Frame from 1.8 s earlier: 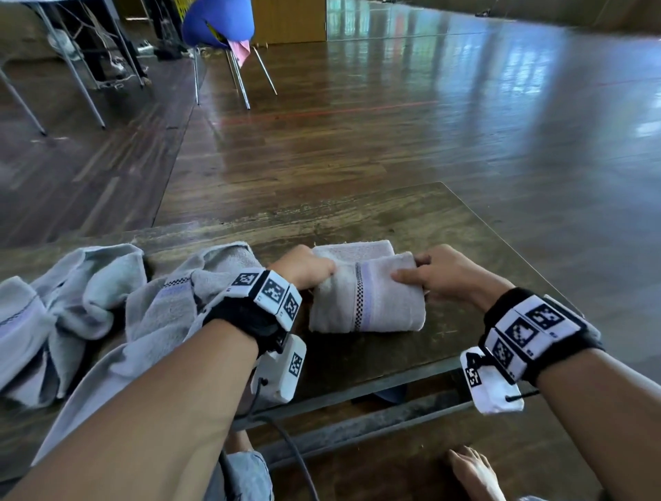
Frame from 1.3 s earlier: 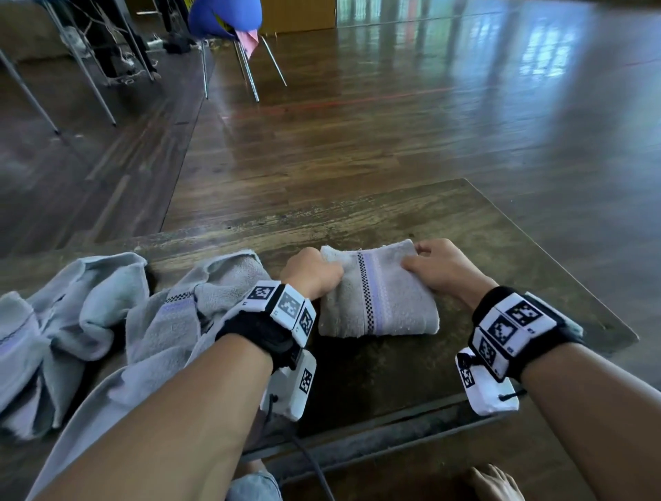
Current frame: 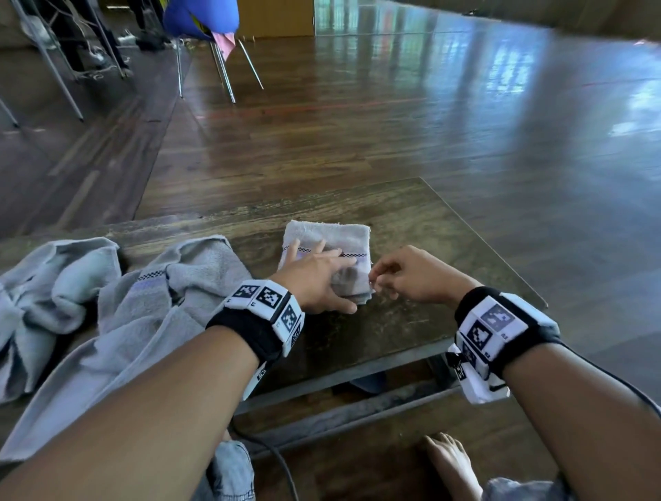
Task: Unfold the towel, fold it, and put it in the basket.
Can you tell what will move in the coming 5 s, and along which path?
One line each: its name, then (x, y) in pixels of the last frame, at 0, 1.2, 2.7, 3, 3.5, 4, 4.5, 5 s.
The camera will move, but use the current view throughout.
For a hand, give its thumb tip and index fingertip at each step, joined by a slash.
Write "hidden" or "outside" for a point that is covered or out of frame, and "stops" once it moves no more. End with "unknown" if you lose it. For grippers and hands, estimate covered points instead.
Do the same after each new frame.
grey towel with checkered stripe: (328, 258) (349, 283) (341, 279) (342, 279) (328, 273) outside hidden outside
left hand: (359, 306)/(356, 260) (354, 286)/(348, 248) (351, 308)/(311, 236) (339, 252)/(301, 253) (330, 243)/(316, 242) outside outside outside
right hand: (381, 283)/(373, 288) (351, 275)/(344, 250) (335, 325)/(365, 241) (335, 324)/(364, 241) (352, 246)/(386, 209) (63, 181)/(138, 107) outside outside

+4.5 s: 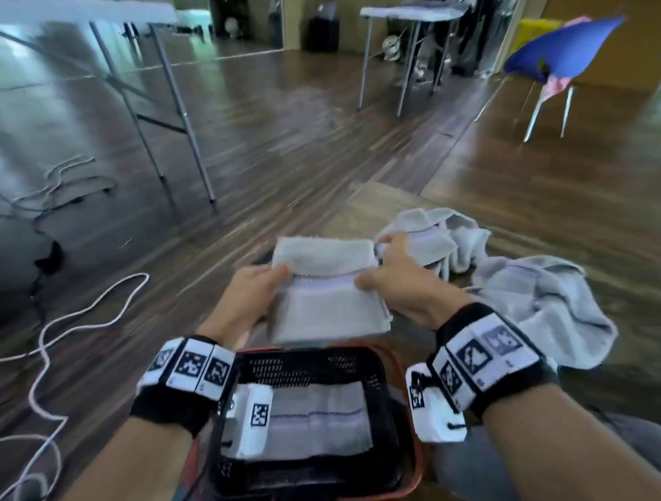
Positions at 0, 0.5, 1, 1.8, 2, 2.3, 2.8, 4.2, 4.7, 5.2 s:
grey towel with checkered stripe: (326, 289) (295, 420) (279, 407) (282, 410) (282, 410) (283, 401) (290, 404) hidden hidden hidden
grey towel with checkered stripe: (545, 305) (545, 305) (545, 305) (545, 305) (545, 305) (545, 305) (545, 305) outside outside outside
left hand: (295, 270)/(305, 283) (268, 422)/(264, 415) (263, 409)/(265, 412) (268, 409)/(263, 389) (267, 411)/(265, 389) (268, 408)/(269, 399) (320, 299)/(319, 311) (631, 266)/(620, 279) outside outside
right hand: (361, 274)/(377, 241) (320, 412)/(333, 384) (297, 412)/(302, 393) (295, 429)/(294, 426) (289, 439)/(293, 430) (296, 410)/(294, 422) (349, 260)/(351, 276) outside outside outside

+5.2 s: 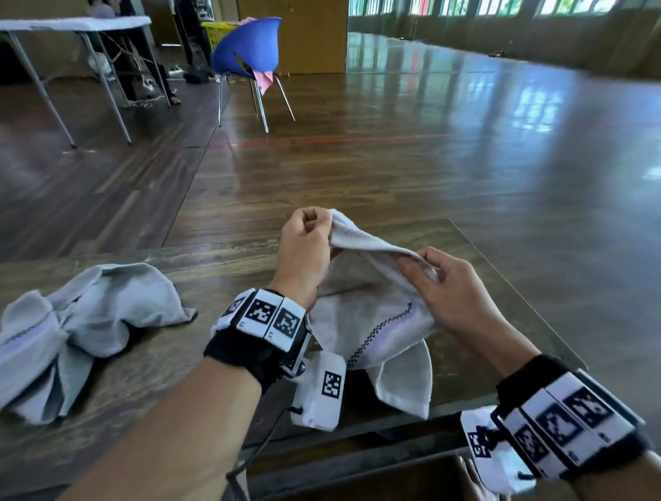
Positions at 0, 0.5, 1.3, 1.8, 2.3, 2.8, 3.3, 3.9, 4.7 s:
grey towel with checkered stripe: (372, 308) (377, 328) (365, 318) (357, 306) (347, 319) (322, 266) (287, 181) (312, 237) (359, 318)
left hand: (327, 212)/(333, 216) (354, 252)/(363, 255) (324, 253)/(315, 281) (324, 258)/(318, 275) (326, 300)/(309, 306) (312, 252)/(292, 264) (222, 155)/(208, 156) (225, 237)/(235, 234) (232, 323)/(227, 336)
right hand: (398, 258)/(404, 276) (381, 266)/(390, 275) (389, 301)/(407, 320) (401, 262)/(401, 276) (387, 315)/(400, 331) (354, 240)/(367, 249) (369, 147)/(353, 138) (381, 225)/(379, 226) (463, 320)/(481, 341)

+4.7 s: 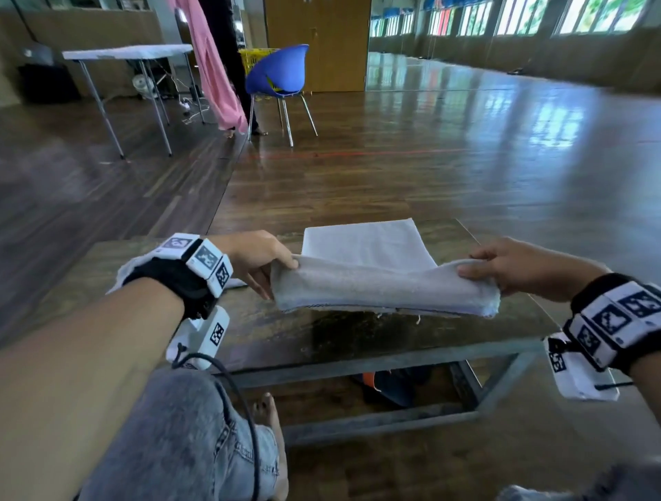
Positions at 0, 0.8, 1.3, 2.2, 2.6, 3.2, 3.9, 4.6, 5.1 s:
grey towel with checkered stripe: (380, 274) (382, 295) (379, 308) (380, 297) (385, 301) (388, 296) stops
left hand: (295, 268)/(290, 278) (310, 236)/(305, 239) (320, 241)/(316, 247) (341, 223)/(331, 211) (397, 256)/(391, 245) (398, 237)/(395, 239) (404, 235)/(401, 235) (405, 234)/(397, 234) (401, 245)/(395, 250)
right hand: (454, 272)/(466, 287) (442, 242)/(459, 254) (420, 255)/(427, 258) (417, 248)/(414, 245) (392, 252)/(391, 244) (408, 245)/(408, 230) (407, 243)/(408, 233) (407, 243)/(407, 233) (398, 244)/(399, 238)

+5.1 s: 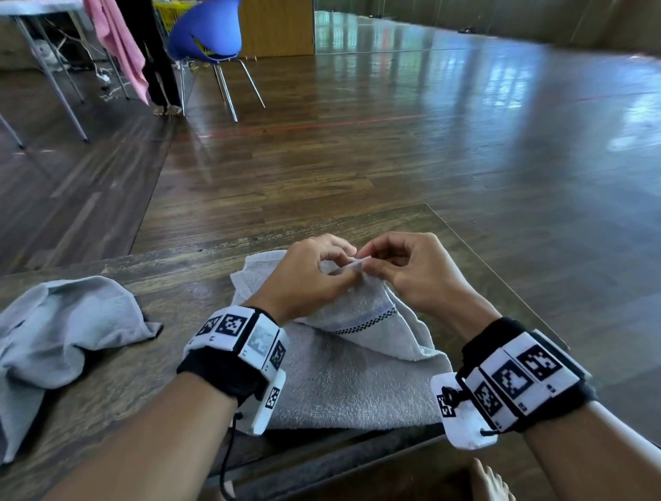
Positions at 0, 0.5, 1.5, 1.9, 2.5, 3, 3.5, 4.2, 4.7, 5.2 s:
grey towel with checkered stripe: (353, 347) (344, 340) (342, 346) (342, 345) (347, 248) (354, 278) (352, 320) (346, 302) (333, 289) (333, 290)
left hand: (364, 269)/(355, 275) (286, 283)/(277, 290) (252, 276)/(265, 283) (252, 275)/(256, 258) (206, 138)/(220, 134) (230, 272)/(241, 272) (255, 282)/(260, 290) (252, 261)/(262, 261) (248, 313)/(257, 304) (250, 307)/(229, 324)
right hand: (359, 266)/(360, 259) (436, 255)/(438, 252) (436, 262)/(438, 259) (438, 261)/(440, 257) (470, 152)/(482, 141) (487, 271)/(486, 277) (438, 283)/(442, 290) (429, 257)/(426, 258) (431, 312)/(417, 305) (430, 296)/(451, 309)

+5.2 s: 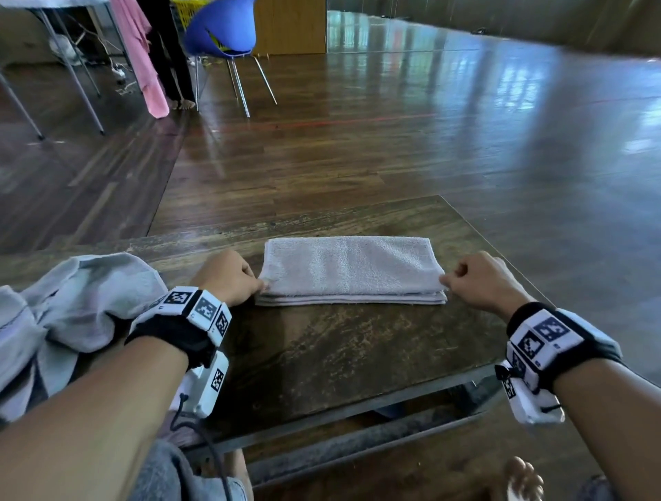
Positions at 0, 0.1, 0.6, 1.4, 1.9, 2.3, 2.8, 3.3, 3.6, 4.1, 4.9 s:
grey towel with checkered stripe: (351, 271) (351, 270) (350, 272) (353, 306) (354, 307) (356, 307) (356, 307) (350, 307) (357, 299) (361, 285) (369, 263)
left hand: (271, 285)/(251, 299) (264, 279)/(245, 291) (308, 294)/(304, 284) (353, 319)/(348, 288) (332, 335)/(319, 270) (319, 341)/(301, 267) (355, 322)/(355, 277) (328, 331)/(306, 264) (331, 300)/(306, 276) (291, 329)/(337, 296) (337, 244)/(333, 262)
right hand: (445, 280)/(466, 291) (448, 272)/(470, 280) (401, 293)/(392, 281) (352, 329)/(357, 277) (367, 332)/(387, 269) (392, 333)/(427, 267) (347, 326)/(356, 278) (357, 327)/(366, 290) (371, 314)/(373, 289) (391, 294)/(383, 282) (385, 337)/(379, 297)

